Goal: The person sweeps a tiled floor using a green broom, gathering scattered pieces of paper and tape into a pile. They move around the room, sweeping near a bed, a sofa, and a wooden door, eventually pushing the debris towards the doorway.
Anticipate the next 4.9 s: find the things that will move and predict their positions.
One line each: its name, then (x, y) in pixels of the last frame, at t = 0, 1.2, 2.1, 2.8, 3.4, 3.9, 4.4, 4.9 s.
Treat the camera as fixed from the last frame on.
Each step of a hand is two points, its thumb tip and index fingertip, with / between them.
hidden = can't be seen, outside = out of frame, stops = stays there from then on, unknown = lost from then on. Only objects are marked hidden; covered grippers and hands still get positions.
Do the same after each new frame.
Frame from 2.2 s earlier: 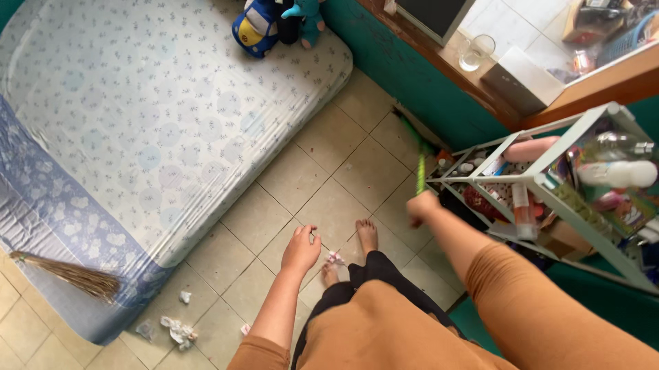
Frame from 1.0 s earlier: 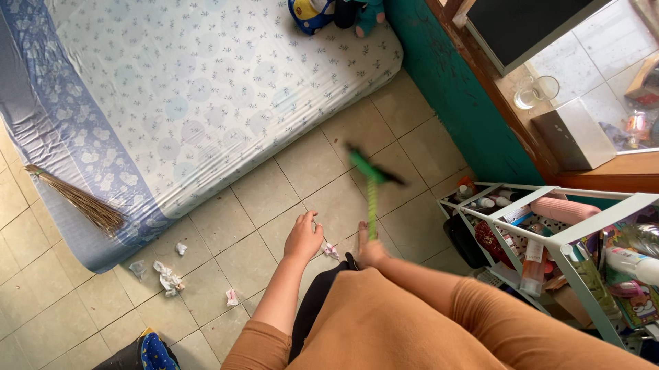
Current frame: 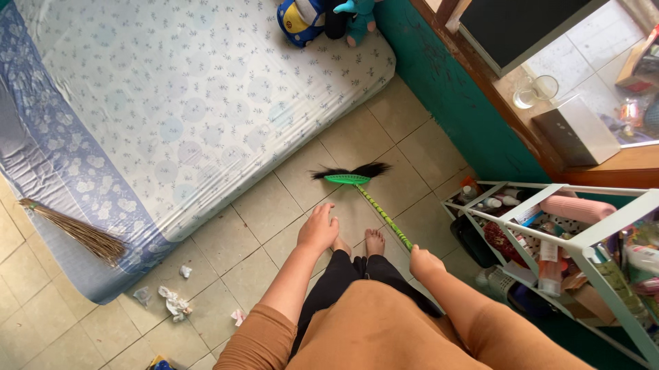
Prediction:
green broom: (375, 206) (366, 142) (407, 217) (384, 152) (383, 193) (407, 188) (429, 170) (393, 224)
left hand: (334, 218)/(332, 205) (285, 220)/(283, 210) (328, 223)/(326, 210) (325, 232)/(321, 221) (333, 217)/(328, 203) (317, 247)/(312, 236) (325, 242)/(319, 228) (325, 248)/(320, 236)
right hand: (421, 259)/(419, 252) (358, 196)/(363, 196) (438, 273)/(442, 269) (402, 200)/(404, 197) (429, 256)/(431, 250) (405, 234)/(405, 241) (460, 232)/(460, 226) (415, 257)/(411, 257)

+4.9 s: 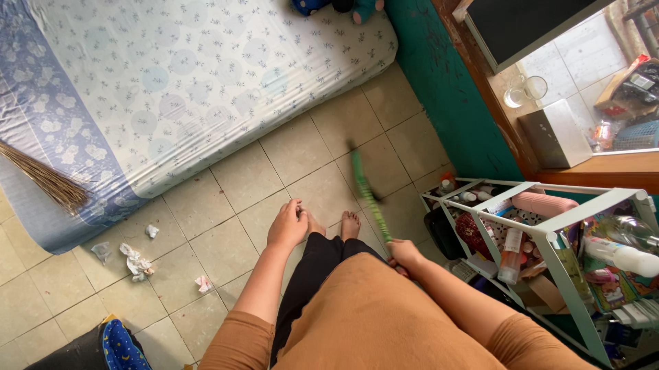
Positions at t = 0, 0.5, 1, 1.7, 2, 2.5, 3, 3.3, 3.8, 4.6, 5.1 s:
green broom: (372, 206) (417, 139) (281, 176) (399, 121) (299, 150) (202, 182) (272, 156) (173, 214) (131, 238) (94, 236) (258, 229)
large crumpled white tissue: (136, 262) (136, 262) (136, 262) (136, 262) (136, 262) (136, 262) (136, 262) (136, 262) (136, 262) (70, 288) (99, 283)
left hand: (303, 213)/(300, 201) (297, 211)/(293, 200) (275, 228)/(271, 220) (245, 200)/(243, 194) (222, 220)/(220, 214) (177, 250)/(176, 244) (179, 265)/(180, 259) (189, 294)/(189, 289) (187, 272)/(189, 272) (241, 232)/(246, 235) (293, 205)/(299, 211)
right hand: (388, 240)/(384, 241) (421, 181)/(425, 183) (282, 223)/(283, 221) (393, 156)/(394, 162) (287, 206)/(292, 207) (239, 189)/(238, 197) (251, 192)/(247, 194) (170, 257)/(167, 257) (189, 204)/(195, 199) (105, 202)/(94, 196) (239, 167)/(236, 161)

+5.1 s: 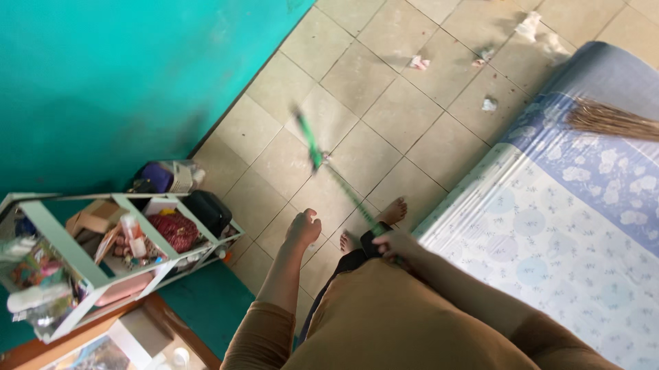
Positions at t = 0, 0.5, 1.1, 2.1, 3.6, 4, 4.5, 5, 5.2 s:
green broom: (342, 185) (374, 198) (292, 219) (366, 96) (197, 131) (274, 42) (437, 6) (295, 3) (340, 2)
crumpled pink-white paper: (419, 63) (419, 63) (419, 63) (419, 63) (419, 63) (419, 63) (476, 47) (484, 58) (484, 58)
crumpled pink-white paper: (324, 157) (321, 157) (499, 24) stops
left hand: (316, 220)/(312, 213) (286, 263)/(282, 254) (303, 241)/(298, 235) (267, 187)/(262, 186) (230, 136)/(229, 131) (246, 105)/(243, 101) (286, 25)/(284, 22) (300, 15)/(299, 12) (296, 13)/(294, 10)
right hand: (379, 238)/(382, 243) (415, 225)/(423, 231) (349, 239)/(354, 242) (384, 141)/(387, 154) (250, 156)/(254, 157) (315, 54)/(318, 56) (436, 56)/(432, 61) (319, 30)/(321, 29) (370, 33)/(369, 35)

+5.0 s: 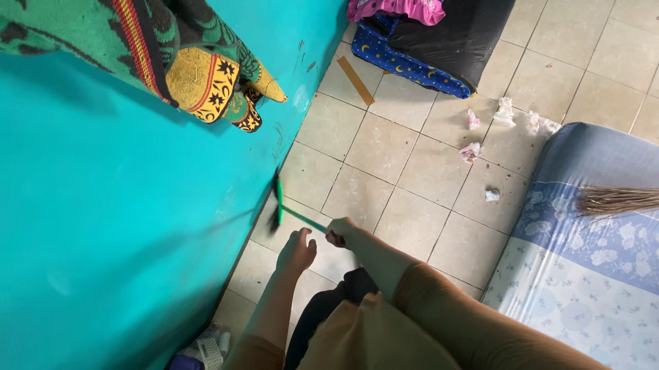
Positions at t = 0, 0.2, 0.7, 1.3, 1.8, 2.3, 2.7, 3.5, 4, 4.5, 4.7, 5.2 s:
green broom: (299, 216) (341, 199) (423, 157) (342, 112) (329, 90) (384, 82) (367, 92) (358, 56) (434, 100) (348, 57) (363, 58) (507, 105)
left hand: (312, 242)/(308, 233) (308, 242)/(303, 232) (313, 196)/(311, 187) (297, 134)/(298, 127) (310, 113)/(311, 106) (323, 99)/(322, 93) (350, 90)/(350, 85) (325, 91)/(324, 86) (326, 94)/(325, 89) (326, 96)/(325, 91) (339, 88)/(338, 84) (397, 64)/(398, 60)
right hand: (329, 232)/(332, 236) (380, 223)/(379, 226) (436, 212)/(431, 216) (366, 149)/(365, 152) (346, 134)/(349, 142) (391, 126)/(392, 129) (399, 143)/(394, 145) (372, 95)/(374, 97) (435, 145)/(434, 151) (360, 87)/(360, 88) (390, 86)/(390, 89) (523, 142)/(522, 144)

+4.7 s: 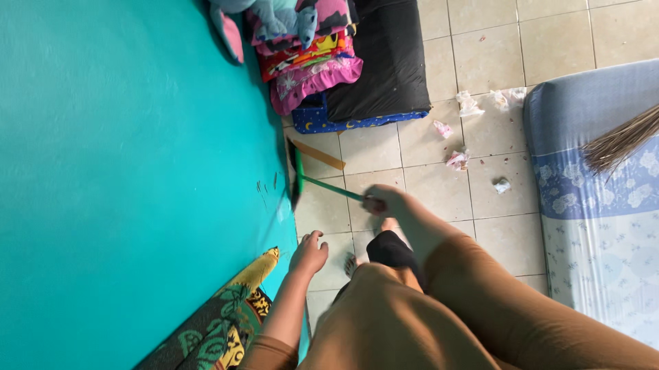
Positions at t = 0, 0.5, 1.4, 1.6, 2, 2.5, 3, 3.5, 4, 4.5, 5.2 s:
green broom: (324, 186) (485, 168) (443, 283) (402, 273) (436, 131) (483, 212) (492, 275) (515, 185) (561, 323) (529, 172) (511, 250)
crumpled pink-white paper: (457, 159) (457, 159) (457, 159) (457, 159) (466, 157) (543, 99) stops
small brownish paper scrap: hidden hidden hidden hidden hidden (501, 144) (501, 144) (522, 139) (485, 145) stops
left hand: (324, 242)/(319, 233) (363, 194)/(360, 184) (432, 88)/(436, 85) (434, 84)/(438, 83) (432, 79)/(439, 79) (457, 107)/(464, 107) (480, 123)/(484, 120) (507, 133)/(509, 129) (517, 142)/(519, 138) (501, 127)/(501, 121) (513, 126)/(516, 124)
right hand: (363, 195)/(366, 200) (523, 201)/(524, 207) (381, 273)/(369, 280) (373, 230)/(377, 236) (398, 91)/(401, 93) (401, 227)/(402, 229) (461, 228)/(466, 234) (461, 187)/(464, 189) (519, 281)/(524, 282) (459, 146)/(461, 147) (429, 257)/(424, 258)

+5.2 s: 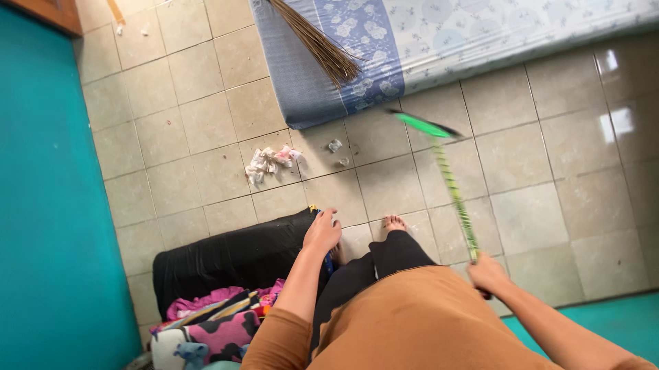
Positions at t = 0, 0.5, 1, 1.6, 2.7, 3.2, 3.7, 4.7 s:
green broom: (449, 180) (436, 293) (338, 224) (417, 312) (433, 238) (349, 212) (401, 256) (430, 332)
small white paper wad: (334, 146) (334, 146) (332, 160) (338, 176) (338, 176) hidden hidden hidden
left hand: (337, 222)/(334, 211) (300, 246)/(301, 234) (307, 243)/(310, 231) (341, 263)/(344, 249) (314, 272)/(313, 257) (291, 268)/(289, 254) (301, 262)/(301, 249) (310, 255)/(312, 241)
right hand: (469, 265)/(470, 267) (389, 287)/(399, 292) (340, 273)/(352, 275) outside (393, 253)/(391, 263) (368, 265)/(377, 272) (353, 288)/(356, 288) (380, 319)/(390, 325)

